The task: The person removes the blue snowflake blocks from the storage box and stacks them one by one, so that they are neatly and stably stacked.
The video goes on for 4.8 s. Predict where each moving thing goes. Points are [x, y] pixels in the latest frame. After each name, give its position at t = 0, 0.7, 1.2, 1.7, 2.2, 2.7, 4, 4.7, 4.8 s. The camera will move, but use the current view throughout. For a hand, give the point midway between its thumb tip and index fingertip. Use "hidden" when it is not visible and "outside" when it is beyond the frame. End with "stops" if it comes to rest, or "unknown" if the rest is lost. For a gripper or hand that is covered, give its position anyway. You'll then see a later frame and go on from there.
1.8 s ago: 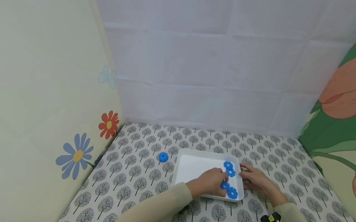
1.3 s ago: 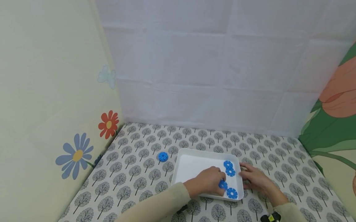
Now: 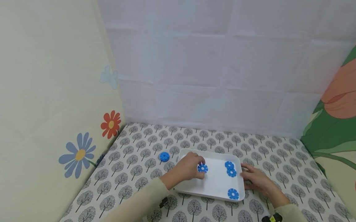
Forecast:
blue snowflake block: [202, 168] [186, 160] [174, 156] [168, 154] [164, 154] stops
left hand: [192, 169] [177, 161] [165, 156] [159, 154] [155, 153] [155, 154] [154, 154] [156, 147] [159, 147]

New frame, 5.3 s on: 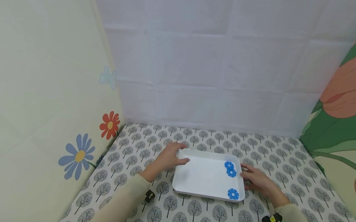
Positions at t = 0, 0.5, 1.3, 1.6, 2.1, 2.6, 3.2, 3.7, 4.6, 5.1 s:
blue snowflake block: [233, 194] [233, 194] [233, 194] [233, 194] [233, 194] [233, 194] [234, 194] [233, 194] [221, 181] [209, 172]
left hand: [177, 153] [194, 162] [213, 177] [216, 182] [220, 189] [222, 192] [223, 193] [223, 193] [211, 181] [199, 172]

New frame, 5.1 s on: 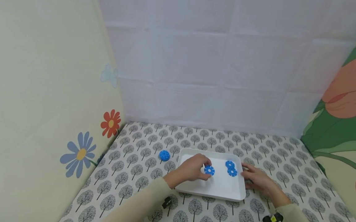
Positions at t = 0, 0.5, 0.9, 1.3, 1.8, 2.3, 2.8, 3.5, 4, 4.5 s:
blue snowflake block: [209, 171] [200, 166] [192, 162] [181, 158] [170, 155] [164, 154] stops
left hand: [199, 171] [191, 167] [182, 162] [172, 158] [161, 155] [155, 153] stops

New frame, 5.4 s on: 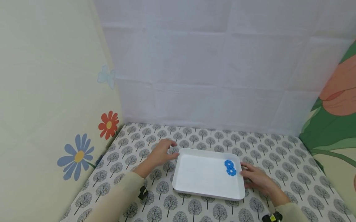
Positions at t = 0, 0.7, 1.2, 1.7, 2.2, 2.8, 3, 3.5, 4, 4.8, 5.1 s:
left hand: [167, 149] [189, 155] [201, 161] [208, 165] [214, 171] [217, 173] [217, 172] [220, 174] [221, 176] stops

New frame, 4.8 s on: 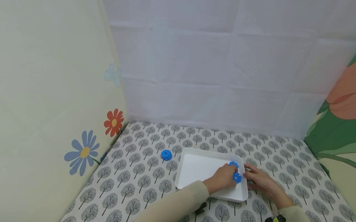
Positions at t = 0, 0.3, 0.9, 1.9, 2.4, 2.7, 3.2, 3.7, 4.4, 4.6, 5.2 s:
blue snowflake block: [237, 178] [237, 178] [237, 178] [234, 178] [222, 171] [215, 169] [201, 162] [188, 156] [171, 153] [168, 152] [164, 152]
left hand: [225, 177] [225, 177] [225, 177] [223, 178] [211, 172] [204, 169] [191, 162] [178, 156] [162, 153] [158, 152] [156, 152]

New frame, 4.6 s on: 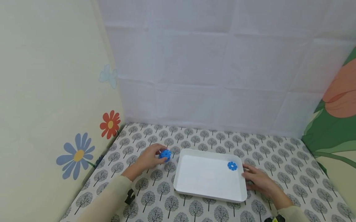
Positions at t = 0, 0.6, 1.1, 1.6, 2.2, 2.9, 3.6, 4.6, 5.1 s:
left hand: [156, 153] [153, 153] [154, 154] [154, 153] [156, 152] [173, 149] [193, 153] [215, 163] [219, 166]

